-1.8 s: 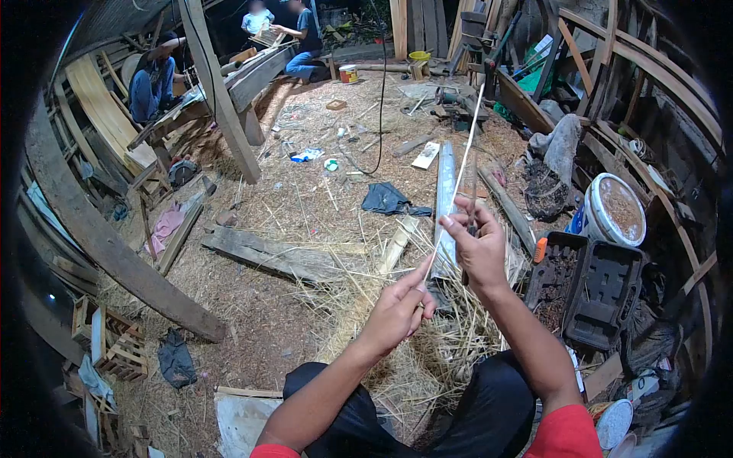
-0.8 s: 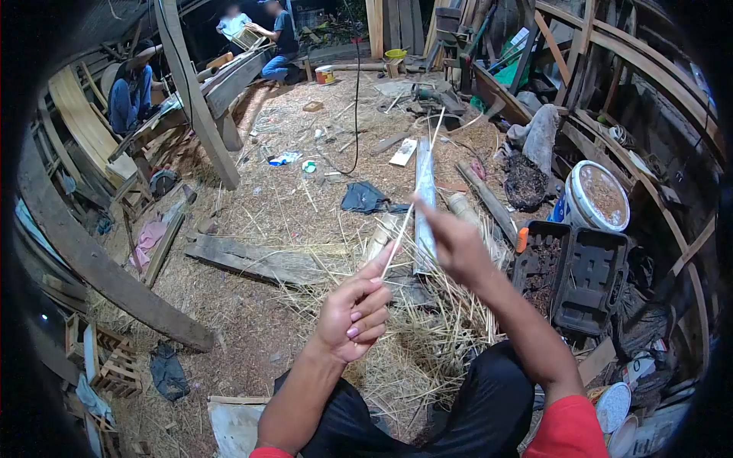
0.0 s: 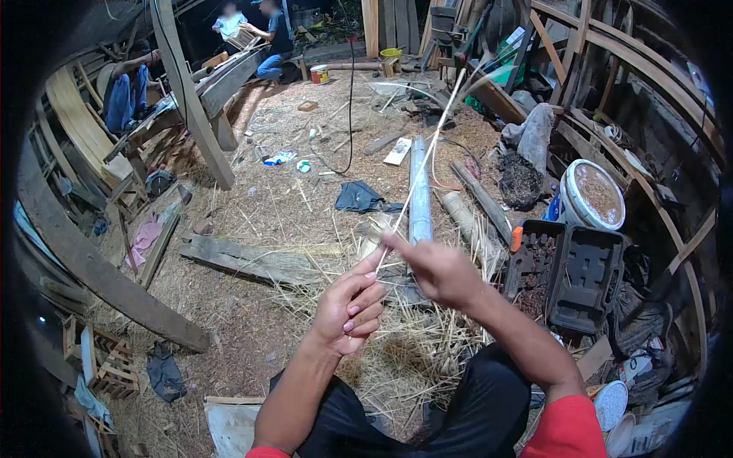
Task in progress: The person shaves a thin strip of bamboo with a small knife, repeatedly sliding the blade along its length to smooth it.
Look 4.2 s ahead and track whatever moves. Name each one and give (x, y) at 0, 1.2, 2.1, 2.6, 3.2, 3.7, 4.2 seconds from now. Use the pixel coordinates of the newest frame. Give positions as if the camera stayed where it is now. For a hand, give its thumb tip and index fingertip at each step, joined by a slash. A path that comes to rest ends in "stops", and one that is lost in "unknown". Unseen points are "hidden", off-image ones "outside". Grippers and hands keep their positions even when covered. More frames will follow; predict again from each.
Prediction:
thin bamboo strip: (421, 172) (424, 183) (415, 174) (441, 202) (416, 170) (437, 214) (406, 175)
small knife: (389, 240) (387, 247) (390, 241) (456, 187) (378, 259) (456, 189) (372, 256)
left hand: (372, 278)/(387, 244) (376, 276)/(394, 245) (372, 268)/(384, 241) (391, 283)/(405, 255) (371, 265)/(383, 237) (388, 286)/(405, 259) (369, 267)/(383, 243)
right hand: (414, 260)/(390, 230) (420, 273)/(389, 245) (416, 275)/(392, 235) (464, 212)/(456, 183) (407, 280)/(383, 248) (462, 214)/(451, 179) (403, 286)/(375, 254)

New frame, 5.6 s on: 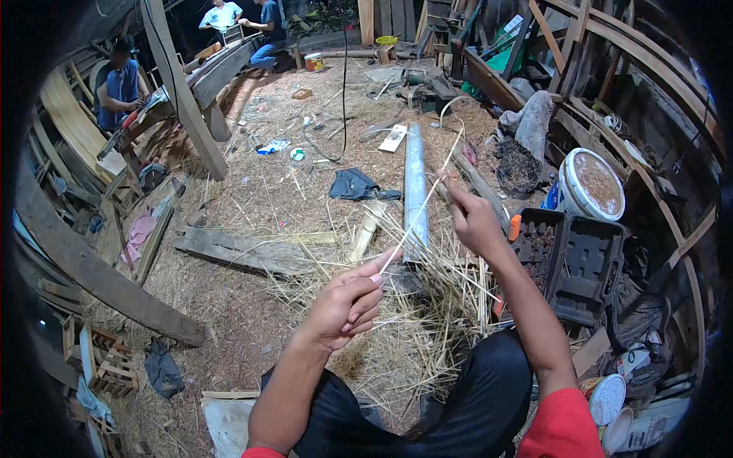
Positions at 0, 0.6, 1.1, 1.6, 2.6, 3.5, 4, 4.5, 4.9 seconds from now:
thin bamboo strip: (426, 202) (413, 156) (411, 175) (439, 194) (264, 220) (275, 213) (265, 216) (297, 207) (379, 225)
small knife: (444, 188) (369, 243) (433, 197) (458, 178) (410, 235) (428, 238) (394, 283) (405, 237) (372, 247)
left hand: (379, 279)/(396, 254) (364, 262)/(377, 237) (373, 264)/(383, 239) (381, 277)/(396, 248) (348, 228)/(356, 220) (303, 217)/(312, 206) (261, 213)/(267, 201) (300, 222)/(306, 203) (368, 254)/(377, 230)
right hand: (453, 204)/(442, 174) (400, 271)/(369, 234) (440, 225)/(426, 191) (456, 205)/(451, 169) (394, 247)/(389, 245) (416, 238)/(420, 250) (388, 286)/(397, 302) (408, 243)/(398, 230) (403, 275)/(375, 241)

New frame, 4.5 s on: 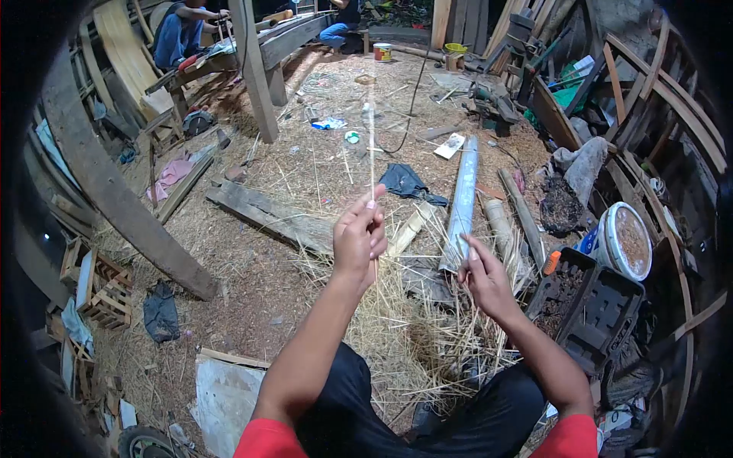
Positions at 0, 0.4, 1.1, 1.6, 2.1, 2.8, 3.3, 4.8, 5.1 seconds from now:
thin bamboo strip: (372, 189) (453, 229) (463, 240) (453, 247) (463, 254) (455, 261) (451, 254) (469, 257) (470, 240)
small knife: (467, 246) (442, 248) (457, 239) (448, 258) (490, 224) (473, 235) (446, 254) (509, 214) (460, 255)
left hand: (373, 204)/(380, 187) (439, 254)/(447, 233) (447, 272)/(456, 247) (441, 267)/(453, 244) (449, 278)/(462, 252) (448, 280)/(459, 252) (441, 266)/(453, 246) (447, 281)/(465, 258) (441, 274)/(462, 247)
right hand: (470, 253)/(461, 237) (460, 282)/(449, 243) (487, 272)/(465, 235) (473, 287)/(456, 249) (498, 259)/(489, 219) (495, 266)/(479, 227) (470, 281)/(458, 241) (506, 244)/(505, 206) (475, 279)/(461, 244)

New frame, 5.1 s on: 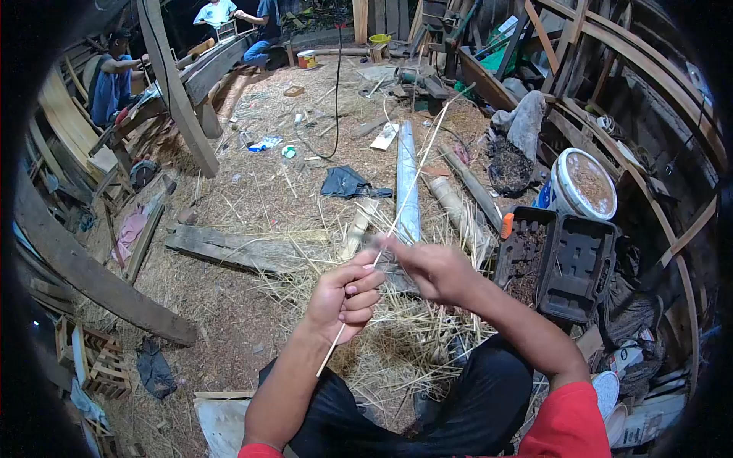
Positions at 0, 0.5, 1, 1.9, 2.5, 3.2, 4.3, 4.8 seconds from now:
thin bamboo strip: (392, 229) (395, 223) (396, 227) (393, 242) (347, 244) (291, 203) (284, 213) (287, 216)
small knife: (387, 246) (382, 245) (380, 248) (413, 216) (418, 242) (404, 239) (425, 239) (429, 237)
left hand: (369, 270)/(388, 238) (375, 269)/(387, 243) (380, 270)/(387, 244) (381, 278)/(391, 246) (336, 226)/(343, 219) (317, 217)/(324, 209) (279, 215)/(282, 206) (280, 216)/(284, 206)
right hand: (411, 265)/(382, 236) (417, 267)/(386, 235) (418, 267)/(387, 233) (435, 239)/(411, 207) (414, 245)/(418, 253) (396, 258)/(395, 260) (418, 238)/(418, 247) (422, 238)/(426, 244)

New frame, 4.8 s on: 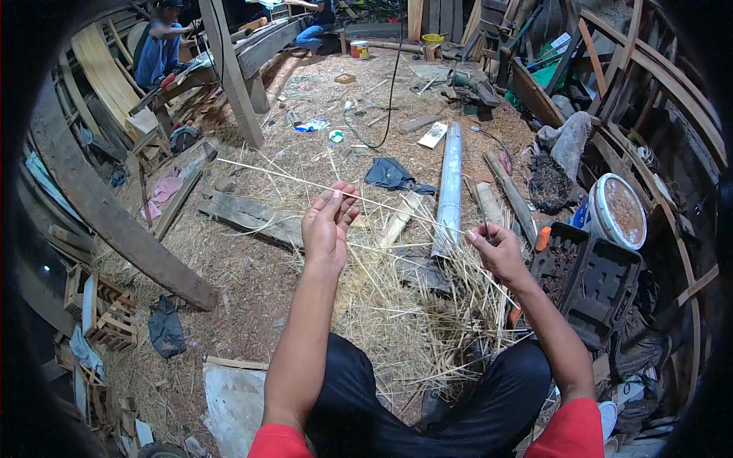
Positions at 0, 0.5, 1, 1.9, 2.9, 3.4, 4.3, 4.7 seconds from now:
thin bamboo strip: (344, 194) (376, 225) (369, 305) (415, 290) (412, 286) (415, 299) (395, 289) (395, 288)
small knife: (476, 235) (495, 234) (501, 205) (447, 224) (422, 260) (502, 194) (418, 257) (432, 231)
left hand: (337, 192)/(341, 184) (384, 225)/(397, 207) (389, 288)/(407, 265) (410, 291)/(436, 250) (405, 286)/(430, 252) (416, 298)/(437, 261) (399, 280)/(418, 249) (400, 281)/(416, 250)
right hand: (470, 234)/(472, 241) (474, 238)/(474, 239) (492, 216)/(500, 192) (467, 259)/(453, 213) (449, 291)/(424, 258) (504, 214)/(504, 181) (444, 285)/(423, 250) (457, 260)/(436, 223)

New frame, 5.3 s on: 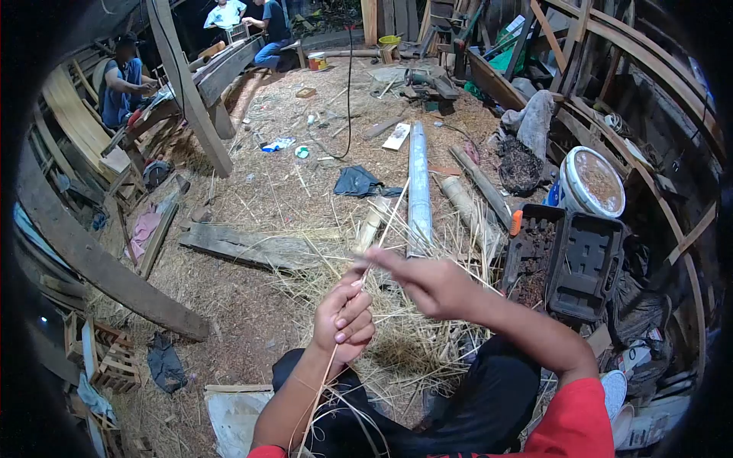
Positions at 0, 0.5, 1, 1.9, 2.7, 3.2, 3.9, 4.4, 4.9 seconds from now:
thin bamboo strip: (353, 298) (369, 305) (381, 312) (369, 317) (339, 302) (355, 296) (371, 292) (360, 289) (366, 292)
small knife: (373, 263) (454, 192) (442, 215) (434, 204) (384, 207) (379, 233) (423, 185) (381, 233) (452, 185)
left hand: (354, 288)/(370, 257) (366, 305)/(388, 267) (383, 304)/(405, 273) (375, 306)/(395, 268) (352, 220)/(361, 202) (365, 261)/(377, 231) (379, 274)/(393, 243) (360, 271)/(379, 238) (374, 272)/(390, 240)
right hand: (403, 280)/(379, 246) (452, 205)/(450, 177) (431, 211)/(426, 206) (439, 217)/(433, 188) (395, 228)/(385, 189) (404, 264)/(378, 226) (438, 208)/(422, 167) (412, 261)/(384, 224) (449, 196)/(446, 166)

